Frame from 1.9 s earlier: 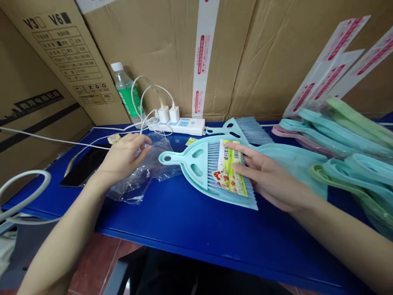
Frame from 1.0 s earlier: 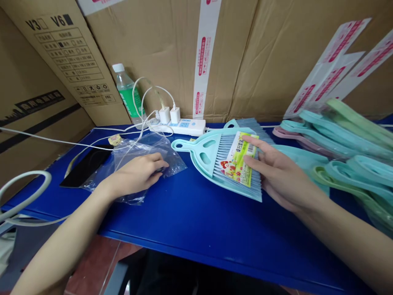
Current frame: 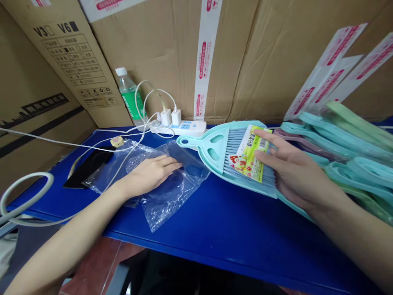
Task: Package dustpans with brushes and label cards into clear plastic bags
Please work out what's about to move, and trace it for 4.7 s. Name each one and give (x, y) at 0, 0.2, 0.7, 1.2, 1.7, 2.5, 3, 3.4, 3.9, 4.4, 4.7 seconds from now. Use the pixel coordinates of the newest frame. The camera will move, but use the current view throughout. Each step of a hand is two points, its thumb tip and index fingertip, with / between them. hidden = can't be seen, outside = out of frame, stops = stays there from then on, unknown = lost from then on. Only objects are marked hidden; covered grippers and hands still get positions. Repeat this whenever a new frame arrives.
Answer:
teal dustpan and brush set with label card: (233, 154) (233, 155) (231, 168) (222, 174) (208, 185) (209, 182) (206, 181) (206, 180) (203, 192) (200, 191) (198, 192)
clear plastic bag: (167, 184) (168, 195) (155, 197) (157, 184) (160, 187) (162, 182) (173, 185) (173, 184) (171, 191) (172, 191) (174, 193)
left hand: (174, 171)/(182, 169) (176, 174)/(179, 179) (166, 178)/(167, 193) (168, 174)/(170, 185) (172, 178)/(182, 184) (169, 182)/(176, 171) (181, 191)/(196, 168) (185, 194)/(198, 164) (188, 200)/(194, 161) (191, 199)/(195, 158) (195, 200)/(198, 160)
right hand: (246, 148)/(245, 130) (246, 148)/(246, 129) (238, 159)/(232, 137) (231, 163)/(226, 147) (218, 174)/(210, 163) (221, 170)/(212, 153) (220, 170)/(212, 156) (220, 170)/(212, 156) (214, 180)/(203, 163) (213, 180)/(202, 162) (209, 181)/(199, 164)

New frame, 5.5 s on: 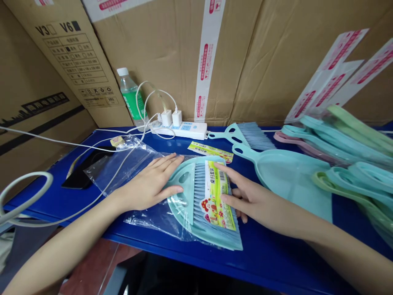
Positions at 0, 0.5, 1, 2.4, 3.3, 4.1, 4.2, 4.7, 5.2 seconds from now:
teal dustpan and brush set with label card: (198, 197) (197, 197) (196, 194) (183, 188) (176, 186) (181, 190) (181, 189) (186, 187) (189, 186)
clear plastic bag: (176, 197) (177, 198) (178, 196) (178, 191) (180, 193) (186, 204) (187, 203) (192, 201) (193, 200)
left hand: (186, 190)/(186, 159) (164, 163)/(168, 149) (147, 163)/(152, 163) (136, 171)/(142, 173) (135, 161)/(147, 165) (148, 152)/(155, 147) (149, 152)/(152, 145) (161, 160)/(168, 155) (172, 165)/(179, 165)
right hand: (215, 195)/(208, 162) (220, 175)/(216, 154) (220, 174)/(211, 156) (221, 177)/(215, 157) (223, 178)/(208, 167) (227, 188)/(218, 185) (228, 182)/(218, 179) (237, 191)/(213, 175) (239, 202)/(211, 185)

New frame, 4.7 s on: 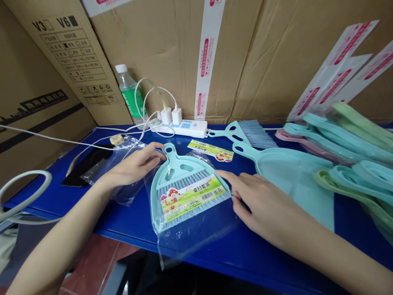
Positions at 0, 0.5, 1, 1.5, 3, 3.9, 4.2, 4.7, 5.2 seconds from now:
teal dustpan and brush set with label card: (185, 186) (187, 184) (191, 179) stops
clear plastic bag: (190, 200) (192, 198) (193, 190) stops
left hand: (159, 159)/(167, 153) (170, 163)/(178, 163) (183, 176)/(188, 167) (182, 195)/(187, 197) (167, 202)/(179, 206) (158, 205)/(164, 214) (158, 204)/(163, 214) (159, 205)/(161, 217) (159, 206)/(159, 218)
right hand: (236, 190)/(212, 173) (238, 201)/(210, 183) (224, 202)/(216, 191) (218, 191)/(220, 204) (219, 197)/(210, 205) (223, 199)/(217, 210) (225, 196)/(215, 207) (226, 196)/(217, 212) (226, 195)/(220, 214)

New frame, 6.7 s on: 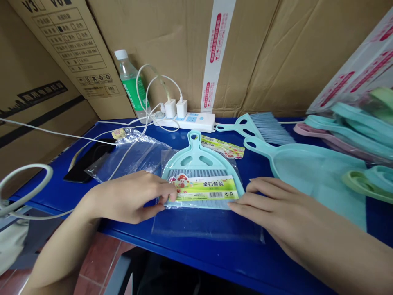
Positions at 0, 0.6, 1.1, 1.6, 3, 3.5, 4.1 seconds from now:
clear plastic bag: (200, 185) (200, 185) (201, 184) (200, 179) (199, 175) stops
left hand: (160, 203)/(169, 210) (153, 209)/(171, 211) (170, 213)/(165, 218) (165, 195)/(166, 201) (176, 184)/(171, 192) (172, 185)/(167, 192) (178, 190)/(194, 189)
right hand: (248, 204)/(228, 214) (252, 212)/(243, 227) (251, 209)/(253, 234) (248, 199)/(244, 214) (235, 184)/(227, 192) (232, 185)/(220, 186) (228, 192)/(207, 190)

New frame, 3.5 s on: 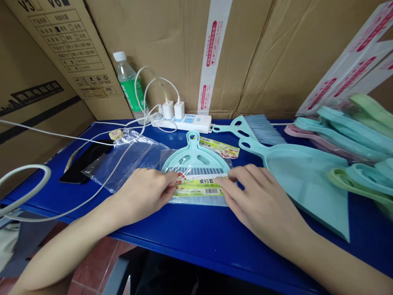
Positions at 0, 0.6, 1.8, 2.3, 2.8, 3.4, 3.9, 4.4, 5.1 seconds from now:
teal dustpan and brush set with label card: (196, 172) (197, 172) (213, 175) (215, 173) stops
clear plastic bag: (196, 175) (197, 175) (214, 178) (216, 176) stops
left hand: (171, 185)/(166, 192) (177, 189)/(192, 188) (177, 186)/(193, 191) (182, 186)/(197, 194) (203, 205)/(209, 192) (189, 197)/(197, 193) (187, 196)/(193, 193) (181, 201)/(193, 195) (178, 199)/(193, 194)
right hand: (229, 183)/(217, 185) (225, 190)/(204, 189) (268, 202)/(250, 215) (223, 212)/(214, 201) (229, 215)/(211, 195) (246, 211)/(230, 211) unknown

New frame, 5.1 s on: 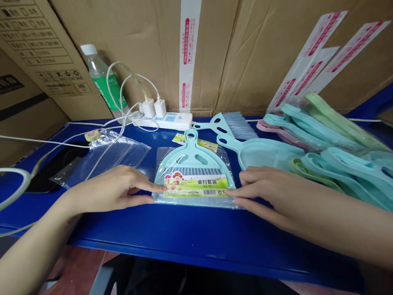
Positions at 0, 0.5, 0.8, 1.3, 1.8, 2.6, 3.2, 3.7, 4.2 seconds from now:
teal dustpan and brush set with label card: (193, 171) (193, 171) (193, 171) (192, 171) (191, 168) (190, 170) (188, 169) (184, 157) (188, 175)
clear plastic bag: (193, 175) (193, 175) (193, 174) (193, 174) (191, 171) (191, 173) (188, 173) (185, 161) (189, 179)
left hand: (155, 200)/(171, 194) (153, 201)/(167, 198) (154, 198)/(167, 195) (160, 189)/(159, 190) (157, 182)/(152, 187) (154, 177)/(150, 180) (152, 177)/(148, 180) (147, 171)/(140, 174) (151, 165)/(148, 162)

